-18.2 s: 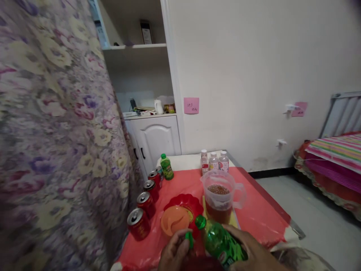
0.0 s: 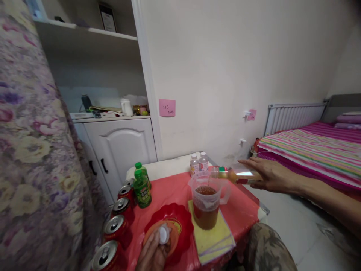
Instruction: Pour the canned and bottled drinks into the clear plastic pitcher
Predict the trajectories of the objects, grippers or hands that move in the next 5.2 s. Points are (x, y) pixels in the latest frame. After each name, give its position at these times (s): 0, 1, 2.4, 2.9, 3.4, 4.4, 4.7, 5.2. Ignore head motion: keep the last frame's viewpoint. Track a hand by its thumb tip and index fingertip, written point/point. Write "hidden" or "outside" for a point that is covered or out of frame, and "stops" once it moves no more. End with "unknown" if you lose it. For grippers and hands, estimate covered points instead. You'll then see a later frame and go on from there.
right hand: (250, 181)/(239, 161) (251, 178)/(240, 159) (251, 176)/(239, 159) (253, 176)/(239, 158) (256, 176)/(242, 157) (255, 174)/(240, 156) stops

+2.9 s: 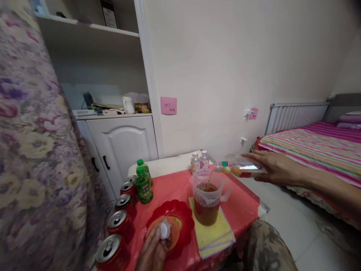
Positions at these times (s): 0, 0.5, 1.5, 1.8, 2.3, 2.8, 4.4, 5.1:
clear bottle with red and green label: (240, 167) (240, 167) (239, 165) (239, 165) (237, 165) (234, 165) (214, 160) (225, 163)
right hand: (254, 174)/(240, 156) (257, 173)/(243, 155) (256, 171)/(241, 154) (255, 172)/(241, 153) (254, 172)/(239, 154) (250, 170)/(234, 154) (222, 153)/(207, 155) (234, 156)/(218, 155)

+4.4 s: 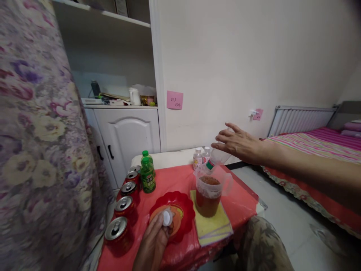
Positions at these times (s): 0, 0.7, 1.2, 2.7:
clear bottle with red and green label: (219, 154) (230, 158) (230, 159) (234, 162)
right hand: (228, 148)/(213, 149) (239, 152)/(223, 150) (242, 153)/(225, 151) (249, 165)/(234, 153)

